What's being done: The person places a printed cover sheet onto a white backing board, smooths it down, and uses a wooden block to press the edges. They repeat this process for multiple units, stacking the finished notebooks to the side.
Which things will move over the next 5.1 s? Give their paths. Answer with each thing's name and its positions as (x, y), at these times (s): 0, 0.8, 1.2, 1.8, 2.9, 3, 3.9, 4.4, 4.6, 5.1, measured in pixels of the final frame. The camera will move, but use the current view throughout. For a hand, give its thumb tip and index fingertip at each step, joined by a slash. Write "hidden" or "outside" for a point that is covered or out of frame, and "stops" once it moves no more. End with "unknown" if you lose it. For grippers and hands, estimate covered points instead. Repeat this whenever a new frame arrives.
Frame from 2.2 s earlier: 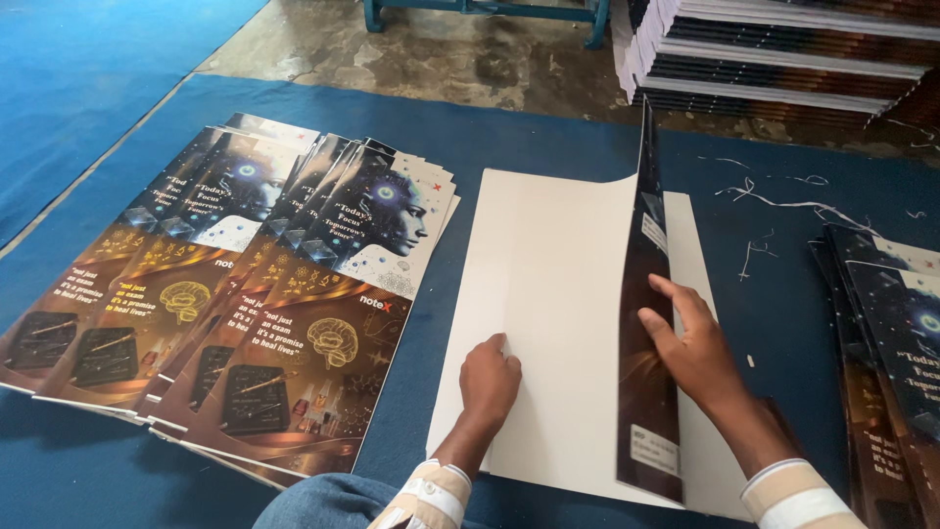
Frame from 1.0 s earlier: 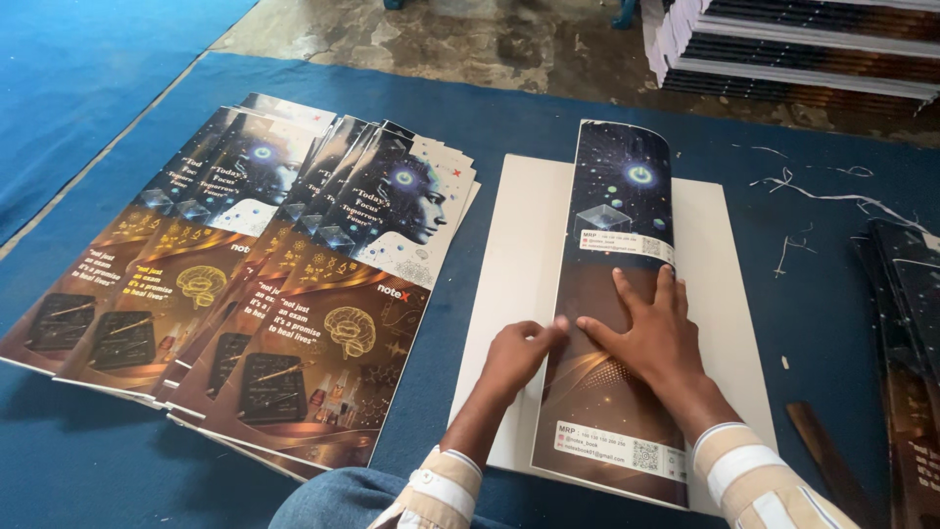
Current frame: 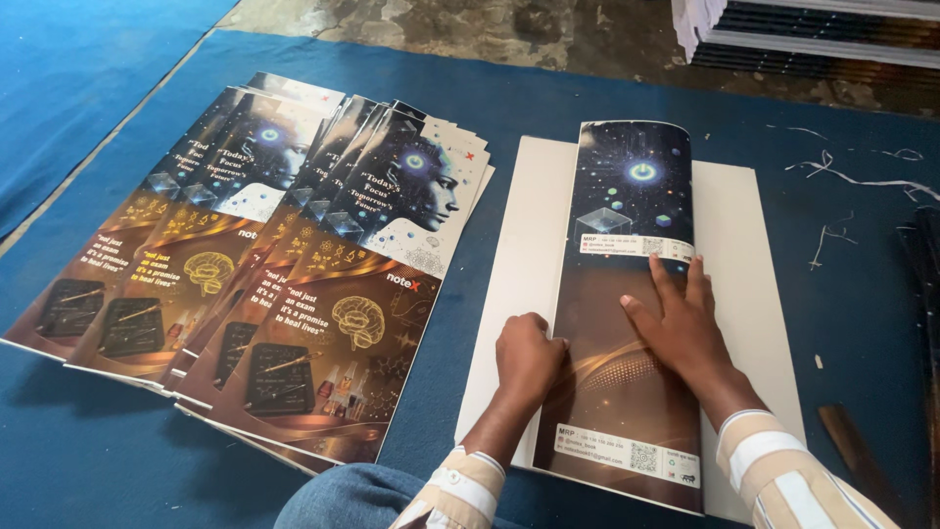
printed notebook cover sheet: (624, 306) (619, 309) (621, 310) (624, 297) (629, 291) (630, 291) (625, 291) (624, 288) (626, 288) (628, 280)
dark wooden block: (855, 453) (855, 453) (855, 453) (855, 453) hidden hidden (828, 367) (672, 301) (676, 300) (682, 251)
left hand: (565, 342)/(545, 329) (554, 339)/(548, 332) (546, 333)/(547, 320) (585, 336)/(580, 315) (586, 341)/(602, 261) (587, 342)/(604, 263) (583, 338)/(608, 261) (597, 314)/(608, 259) (601, 294)/(611, 261) (584, 342)/(613, 262)
right hand: (625, 303)/(654, 256) (615, 307)/(644, 262) (614, 307)/(642, 265) (614, 304)/(642, 267) (671, 313)/(669, 279) (721, 337)/(718, 304) (823, 399)/(820, 375) (675, 329)/(666, 298) (679, 329)/(672, 300) (686, 282)/(683, 254)

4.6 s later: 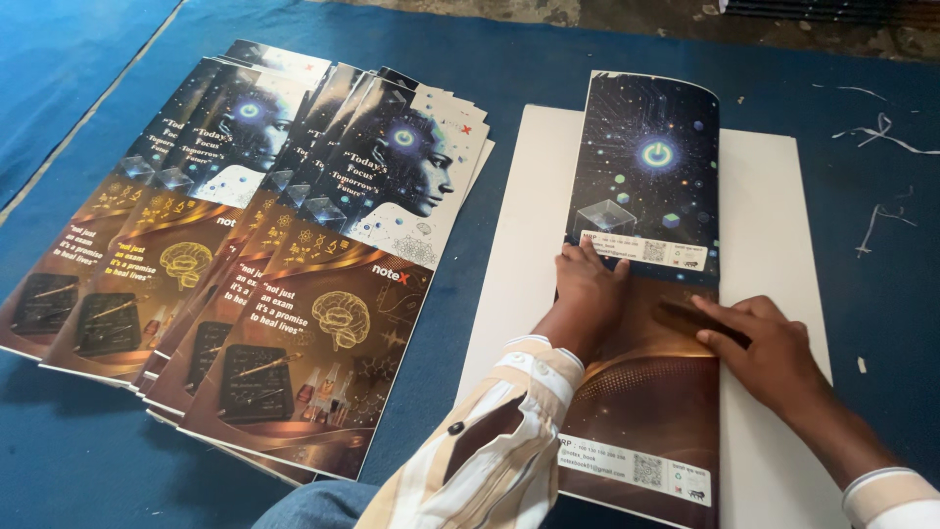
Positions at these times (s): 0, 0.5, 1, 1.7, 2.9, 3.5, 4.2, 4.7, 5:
printed notebook cover sheet: (642, 288) (643, 281) (645, 275) (645, 273) stops
dark wooden block: (701, 322) (711, 267) (711, 232) (712, 186) (719, 126) (721, 120) (716, 152) (711, 184) (711, 197)
left hand: (613, 295)/(624, 256) (592, 351)/(627, 258) (594, 349)/(627, 254) (594, 340)/(629, 252) (610, 300)/(626, 254) (604, 310)/(624, 253) (601, 333)/(627, 249) stops
right hand: (701, 338)/(694, 303) (711, 281)/(710, 249) (713, 245)/(710, 218) (713, 204)/(714, 178) (718, 144)/(730, 123) (719, 138)/(736, 119) (713, 173)/(720, 149) (707, 202)/(713, 177) (708, 216)/(712, 188)

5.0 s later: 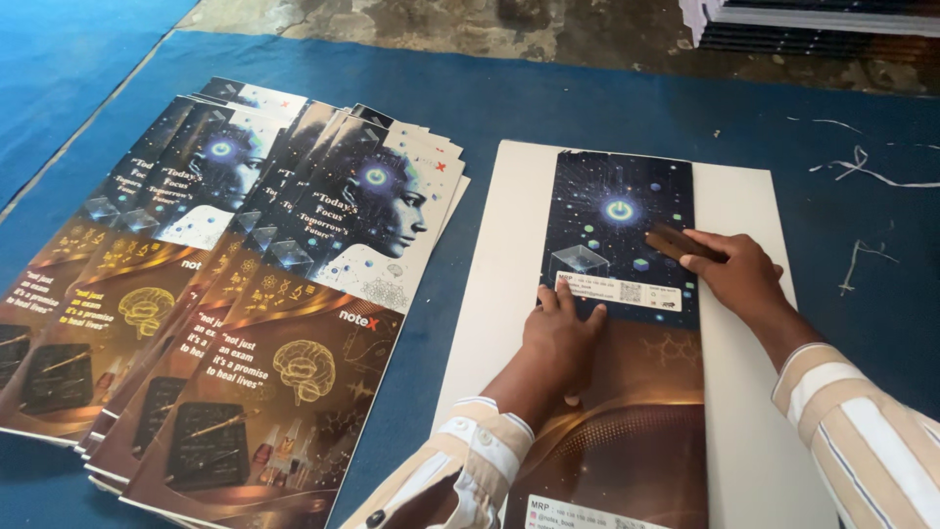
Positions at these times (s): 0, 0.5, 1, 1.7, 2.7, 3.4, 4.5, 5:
printed notebook cover sheet: (617, 320) (616, 326) (618, 333) (614, 336) (617, 345) (617, 351) stops
dark wooden block: (684, 247) (683, 286) (684, 324) (683, 388) (686, 412) (685, 445) outside outside
left hand: (574, 395)/(603, 303) (564, 402)/(599, 306) (565, 402)/(599, 308) (566, 390)/(597, 307) (592, 439)/(597, 312) stops
right hand: (683, 263)/(687, 234) (680, 301)/(682, 271) (684, 338)/(684, 305) (684, 404)/(682, 369) (687, 430)/(681, 393) (686, 461)/(680, 424) outside outside

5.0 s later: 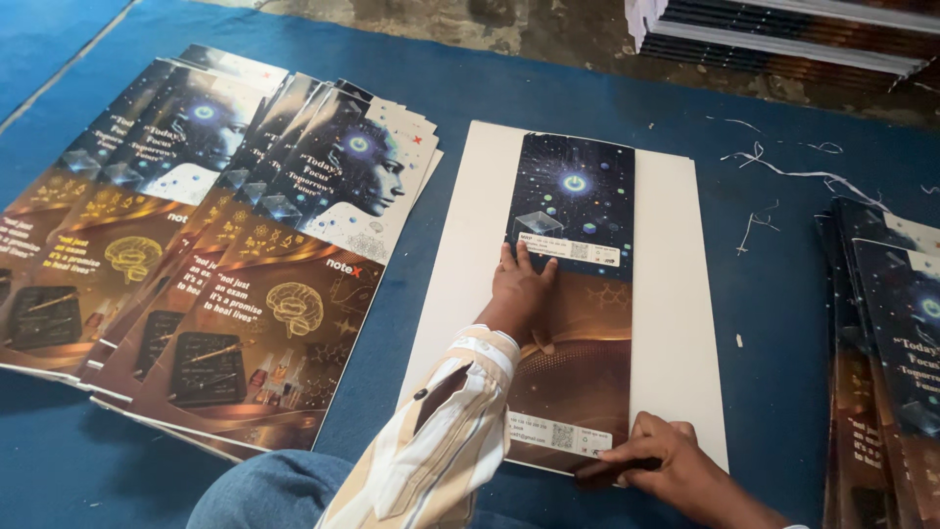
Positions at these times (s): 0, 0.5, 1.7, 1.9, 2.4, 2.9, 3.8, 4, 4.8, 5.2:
printed notebook cover sheet: (567, 285) (567, 277) (563, 278) (564, 276) (557, 272) (512, 240) (316, 241) (290, 246) (286, 253) (302, 258)
dark wooden block: (617, 467) (649, 439) (808, 452) (782, 427) stops
printed notebook cover sheet: (568, 291) (568, 291) (568, 291) (568, 291) (568, 291) (568, 291) (568, 291) (568, 291) (581, 300) (588, 303)
left hand: (544, 353)/(554, 255) (546, 347)/(552, 247) (628, 377)/(609, 335) (630, 375)/(609, 334) (621, 350)/(615, 343) (509, 262)/(502, 246) (214, 284)/(221, 262) (177, 288)/(184, 266) (187, 273)/(154, 247) (405, 277)/(397, 272)
right hand: (622, 482)/(597, 452) (639, 453)/(616, 422) (759, 366)/(754, 366) (743, 370)/(745, 367) (730, 367)/(737, 380) (744, 378)/(741, 363) (686, 381)/(729, 393) (673, 391)/(726, 389) (691, 377)/(742, 365) (724, 368)/(736, 358)

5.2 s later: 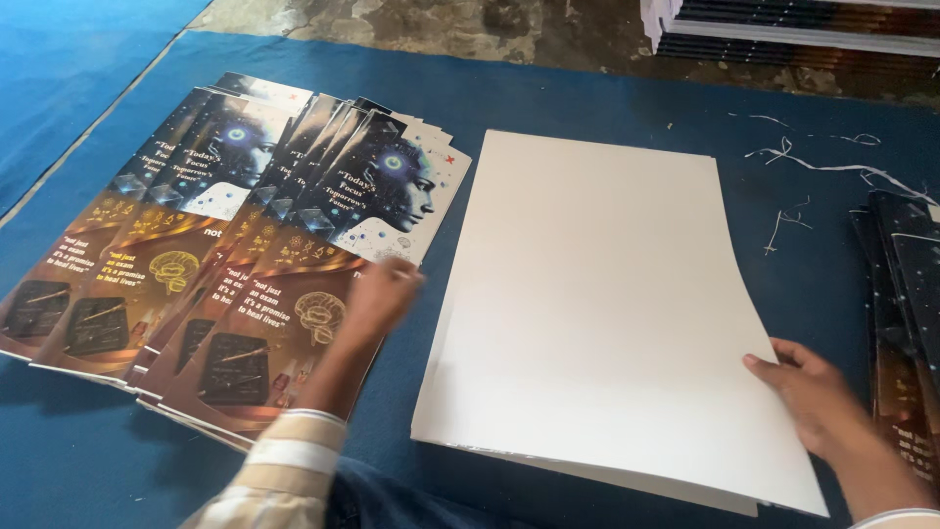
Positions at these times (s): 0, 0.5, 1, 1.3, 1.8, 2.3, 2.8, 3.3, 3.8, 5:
printed notebook cover sheet: (605, 300) (618, 302) (633, 298) (636, 296) (634, 298) (615, 294) (619, 291) (605, 275) (584, 264) (561, 268)
left hand: (419, 276)/(412, 272) (475, 308)/(466, 299) (490, 305)/(480, 287) (493, 305)/(485, 283) (495, 303)/(487, 282) (500, 306)/(490, 278) (500, 304)/(491, 276) (496, 302)/(491, 280) (496, 302)/(492, 278) (506, 291)/(491, 280)
right hand: (745, 360)/(759, 351) (775, 353)/(783, 361) (821, 356)/(825, 357) (800, 362)/(809, 358) (789, 325)/(803, 323) (707, 289)/(728, 271) (641, 272)/(643, 260) (597, 275)/(633, 226) (592, 271)/(598, 232) (556, 289)/(580, 240)

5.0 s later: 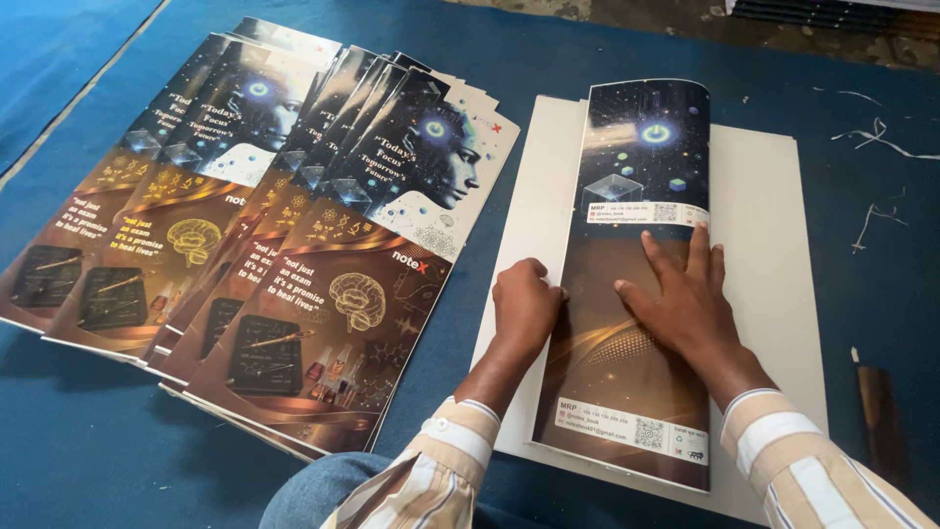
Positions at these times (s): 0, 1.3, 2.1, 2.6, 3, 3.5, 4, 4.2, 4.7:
left hand: (561, 290)/(544, 276) (540, 285)/(542, 274) (596, 297)/(582, 279) (602, 304)/(612, 255) (608, 305)/(612, 271) (603, 310)/(624, 259) (615, 305)/(625, 261) (601, 311)/(630, 259) (607, 298)/(630, 259)
right hand: (618, 290)/(647, 236) (608, 293)/(636, 243) (607, 290)/(632, 242) (610, 295)/(631, 244) (612, 299)/(655, 245) (616, 313)/(653, 250) (668, 283)/(682, 250) (727, 311)/(734, 282) (864, 446)/(885, 436)

